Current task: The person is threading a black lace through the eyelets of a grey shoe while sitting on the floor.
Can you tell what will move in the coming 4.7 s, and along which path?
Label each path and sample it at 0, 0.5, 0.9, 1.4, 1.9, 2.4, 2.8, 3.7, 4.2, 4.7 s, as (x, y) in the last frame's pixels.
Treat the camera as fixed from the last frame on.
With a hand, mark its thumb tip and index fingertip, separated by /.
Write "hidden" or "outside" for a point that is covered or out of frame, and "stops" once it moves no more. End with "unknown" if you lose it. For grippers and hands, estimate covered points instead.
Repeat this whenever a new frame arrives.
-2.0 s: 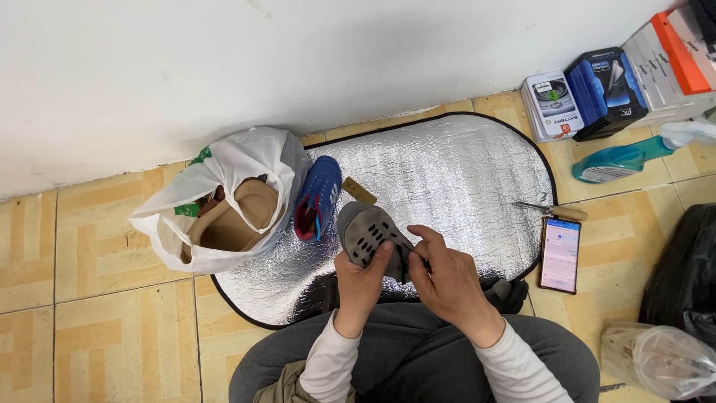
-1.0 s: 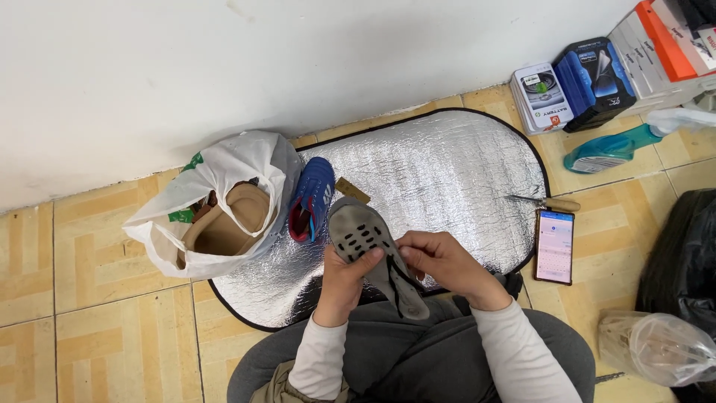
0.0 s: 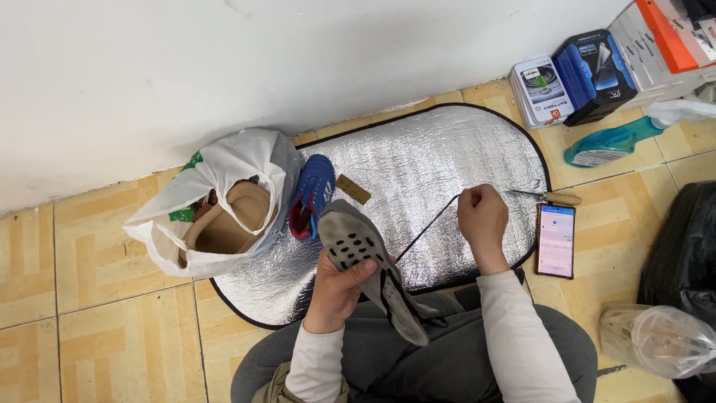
grey perforated shoe insoles: (371, 266) (373, 260) (370, 263) (337, 232) (347, 243) (338, 239) (332, 238) (339, 237) (349, 242) (375, 259)
black shoelace: (418, 237) (391, 278) (410, 237) (373, 235) (376, 239) (361, 241) (369, 242) (371, 235) (376, 262) (399, 272)
left hand: (375, 259)/(374, 242) (376, 255)/(375, 243) (373, 253)/(372, 244) (343, 233)/(336, 222) (340, 232)/(330, 220) (332, 231)/(321, 220) (329, 232)/(317, 221) (341, 234)/(334, 225) (353, 238)/(344, 226) (381, 251)/(376, 241)
right hand: (465, 195)/(466, 198) (401, 246)/(397, 255) (444, 209)/(448, 211) (398, 245)/(385, 243) (396, 251)/(380, 257) (384, 275)/(367, 244) (375, 292)/(376, 267) (383, 247)/(395, 256) (423, 252)/(403, 242) (403, 240)/(398, 243)

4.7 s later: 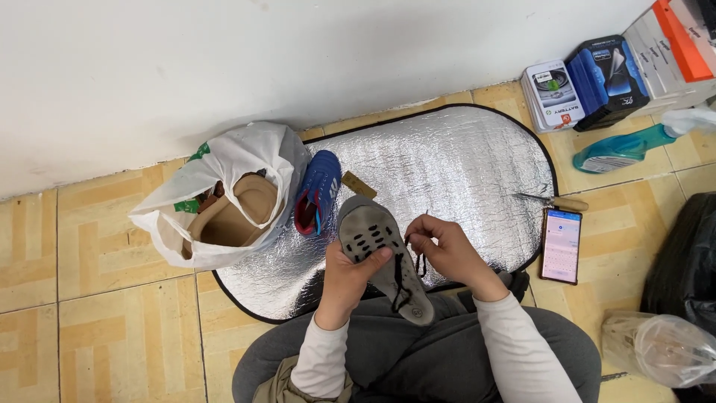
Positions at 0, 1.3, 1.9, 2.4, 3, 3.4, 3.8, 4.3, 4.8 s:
grey perforated shoe insoles: (381, 255) (344, 250) (349, 249) (361, 250) (365, 246) (370, 245) (382, 234) (374, 233) (372, 236)
black shoelace: (405, 269) (416, 252) (396, 235) (405, 248) (397, 251) (383, 246) (398, 230) (398, 246) (392, 240)
left hand: (388, 248)/(383, 237) (345, 245)/(344, 233) (362, 255)/(351, 235) (370, 251)/(362, 237) (371, 243)/(364, 231) (378, 244)/(371, 233) (398, 241)/(395, 233) (383, 239)/(383, 234) (382, 246)/(380, 241)
right hand: (410, 238)/(405, 240) (413, 228)/(423, 220) (397, 211)/(395, 208) (394, 248)/(386, 247) (396, 235)/(383, 217) (387, 242)/(382, 245) (405, 226)/(402, 232) (430, 259)/(429, 266) (401, 249)/(402, 246)

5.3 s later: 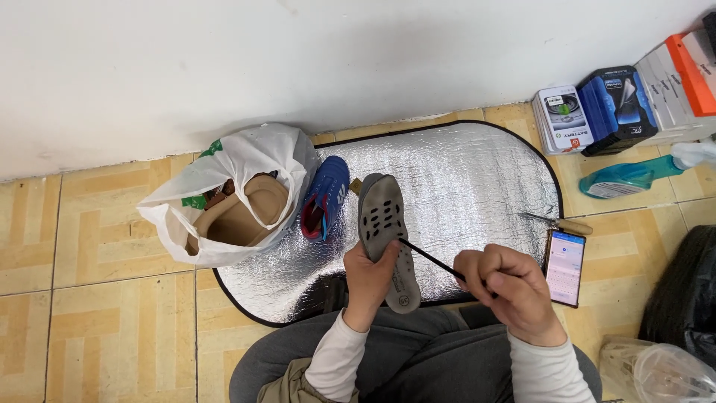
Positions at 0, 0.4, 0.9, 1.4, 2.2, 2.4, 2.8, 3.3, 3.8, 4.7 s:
grey perforated shoe insoles: (388, 238) (394, 239) (382, 231) (383, 231) (388, 235) (392, 236) (407, 246) (417, 253) (413, 250) (402, 246)
black shoelace: (434, 261) (412, 245) (479, 297) (499, 281) (425, 226) (423, 236) (442, 248) (448, 255) (444, 244) (439, 232)
left hand: (393, 245)/(392, 242) (399, 246)/(398, 241) (388, 239)/(388, 235) (389, 240)/(387, 233) (391, 241)/(397, 235) (391, 240)/(398, 236) (407, 250)/(413, 245) (416, 258)/(424, 254) (415, 255)/(420, 253) (412, 250)/(409, 248)
right hand: (490, 285)/(497, 293) (420, 248)/(420, 251) outside (659, 384)/(658, 325) (450, 233)/(439, 228) (430, 242)/(419, 231) (481, 242)/(471, 227) (455, 261)/(442, 246) (468, 257)/(447, 234) (471, 246)/(449, 218)

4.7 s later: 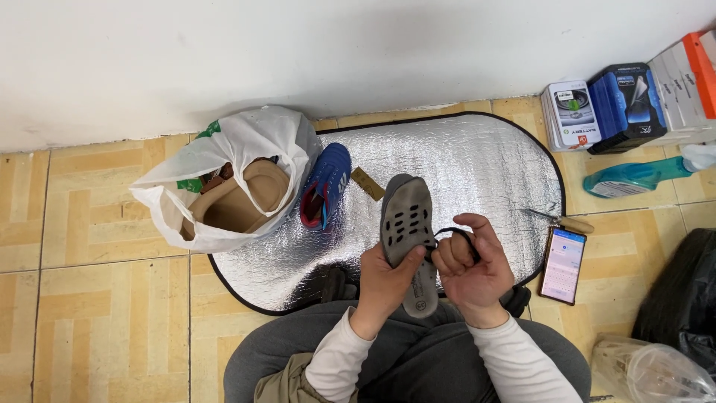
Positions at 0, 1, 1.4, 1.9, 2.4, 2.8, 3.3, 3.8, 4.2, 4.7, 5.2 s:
grey perforated shoe insoles: (409, 243) (393, 236) (399, 236) (400, 237) (409, 237) (407, 237) (412, 250) (415, 262) stops
black shoelace: (450, 231) (424, 234) (418, 242) (423, 242) (426, 246) (429, 240) (439, 262) (439, 279) stops
left hand: (420, 247)/(416, 245) (399, 238)/(399, 231) (402, 242)/(402, 233) (408, 247)/(406, 239) (413, 250)/(415, 245) (411, 250)/(416, 247) (422, 255)/(424, 249) (428, 264)/(427, 253) (428, 264)/(428, 257) stops
right hand: (483, 246)/(461, 217) (418, 245)/(417, 244) (419, 238)/(417, 239) (430, 245)/(422, 239) (428, 244)/(425, 240) (431, 245)/(431, 233) (453, 237)/(436, 230) (434, 244)/(435, 250) (432, 259)/(424, 258) (430, 250)/(422, 248) (436, 253)/(428, 257)

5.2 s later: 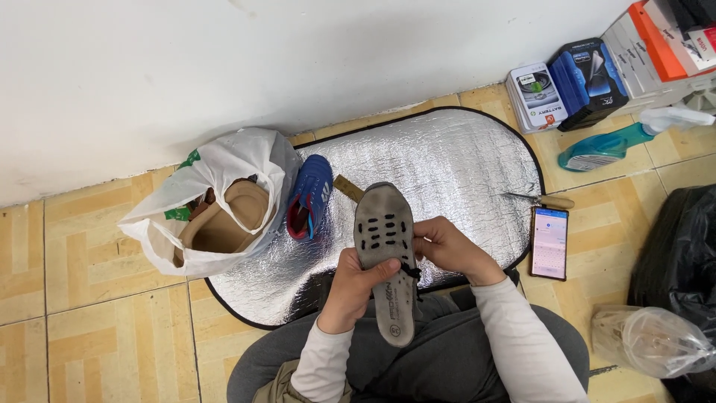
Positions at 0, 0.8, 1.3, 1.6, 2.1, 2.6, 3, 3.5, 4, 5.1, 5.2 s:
grey perforated shoe insoles: (387, 260) (386, 259) (387, 262) (384, 258) (384, 261) (375, 257) (332, 248) (344, 242) (340, 236) (353, 249) (354, 250)
black shoelace: (412, 271) (421, 275) (417, 272) (389, 248) (403, 266) (415, 260) (410, 230) (392, 219) (404, 232) (384, 260) (383, 257)
left hand: (398, 259)/(399, 252) (396, 258)/(397, 251) (398, 261)/(398, 254) (395, 257)/(397, 255) (397, 258)/(397, 253) (383, 258)/(386, 257) (333, 253)/(337, 243) (350, 244)/(353, 245) (343, 239)/(350, 239) (367, 246)/(366, 243) (369, 248)/(367, 246)
right hand: (407, 245)/(399, 250) (404, 258)/(398, 261) (404, 241)/(399, 247) (397, 257)/(391, 261) (404, 239)/(394, 247) (408, 234)/(396, 236) (444, 212)/(457, 195) (406, 238)/(400, 235) (446, 250)/(458, 250) (378, 251)/(369, 251) (375, 253)/(368, 255)

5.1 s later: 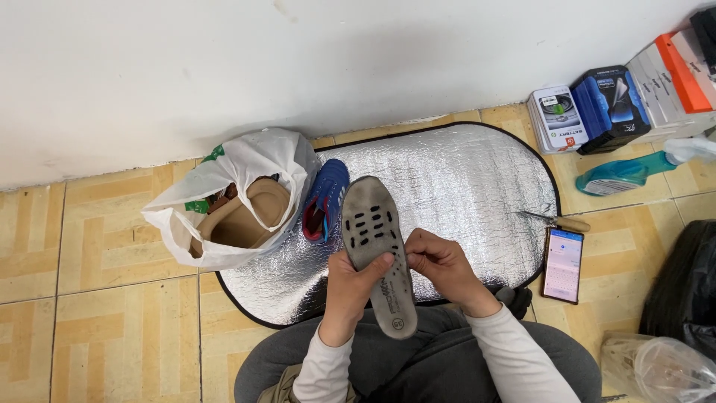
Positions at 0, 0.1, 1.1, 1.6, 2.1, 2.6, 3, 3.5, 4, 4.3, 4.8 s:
grey perforated shoe insoles: (377, 253) (378, 254) (380, 245) (381, 238) (387, 239) (384, 236) (382, 234) (387, 240) stops
black shoelace: (407, 266) (406, 263) (429, 260) (445, 265) (424, 273) (497, 303) (480, 242) (416, 240) (411, 243) (414, 241) (416, 240)
right hand: (401, 256)/(392, 256) (399, 258)/(391, 260) (473, 281)/(471, 290) (514, 273)/(513, 263) (450, 307)/(456, 310) (637, 391)/(641, 389) (572, 215)/(560, 220) (427, 254)/(421, 239) (414, 247)/(413, 238) (413, 249)/(415, 236) (414, 250)/(411, 248)

